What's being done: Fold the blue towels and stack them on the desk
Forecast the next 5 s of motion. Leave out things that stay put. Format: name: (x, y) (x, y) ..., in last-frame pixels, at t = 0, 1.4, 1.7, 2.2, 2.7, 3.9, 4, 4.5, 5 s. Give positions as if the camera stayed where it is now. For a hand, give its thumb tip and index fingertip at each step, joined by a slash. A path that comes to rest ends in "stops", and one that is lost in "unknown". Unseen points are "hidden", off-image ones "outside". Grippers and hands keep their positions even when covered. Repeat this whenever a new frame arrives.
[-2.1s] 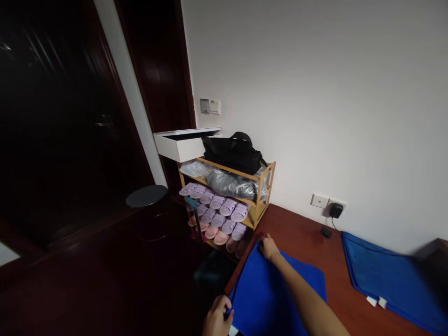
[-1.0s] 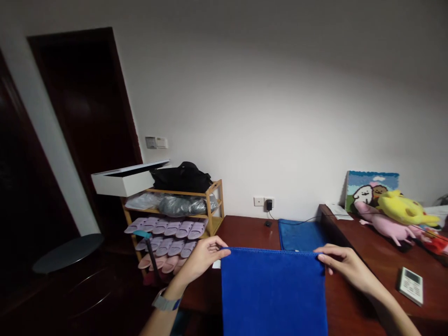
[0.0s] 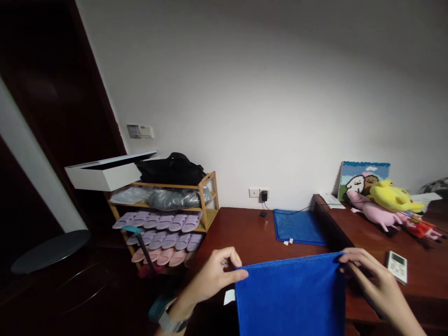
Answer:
bright blue towel: (290, 297) (245, 265) (246, 267) (246, 259) stops
left hand: (249, 275)/(237, 271) (209, 288)/(212, 286) (209, 293)/(215, 286) (239, 263)/(243, 262) (256, 248)/(256, 240) (240, 285)/(237, 270) (228, 288)/(223, 273) (253, 274)/(252, 262) (227, 271)/(225, 259)
right hand: (349, 262)/(342, 264) (271, 290)/(272, 276) (274, 287)/(274, 278) (266, 249)/(270, 241) (266, 251)/(273, 243) (268, 286)/(273, 272) (268, 286)/(273, 272) (271, 291)/(274, 277) unknown

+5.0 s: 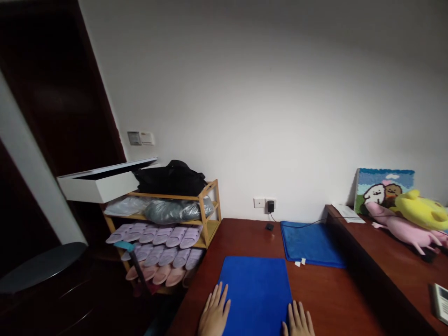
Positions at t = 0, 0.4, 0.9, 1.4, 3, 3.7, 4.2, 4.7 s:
bright blue towel: (254, 294) (254, 294) (254, 294) (254, 294) (254, 294) (254, 294) (228, 309) outside
stack of teal-blue towels: (311, 243) (311, 243) (311, 243) (311, 243) (312, 246) (323, 306) (341, 327) (341, 327)
left hand: (231, 299)/(229, 283) (230, 297)/(229, 283) (256, 268)/(254, 257) (234, 283)/(234, 268) (204, 311)/(207, 291) outside/(200, 321) outside/(184, 324) (217, 314)/(220, 306)

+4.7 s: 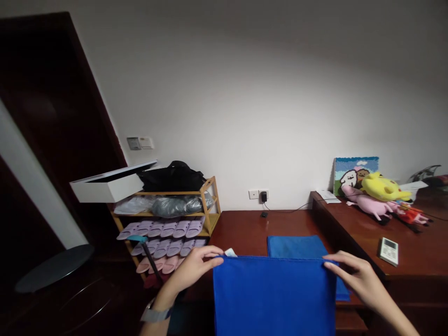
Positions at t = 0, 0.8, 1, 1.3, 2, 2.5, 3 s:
bright blue towel: (274, 295) (302, 227) (306, 257) (306, 257) (301, 260) (280, 261) (267, 265)
left hand: (223, 259)/(225, 258) (277, 243)/(280, 244) (279, 280)/(282, 285) (277, 286)/(281, 287) (296, 278)/(295, 264) (263, 278)/(264, 266) (283, 274)/(284, 261)
right hand: (327, 268)/(323, 262) (346, 249)/(343, 246) (345, 287)/(340, 284) (348, 291)/(343, 285) (324, 279)/(324, 267) (296, 277)/(298, 265) (292, 275)/(293, 264)

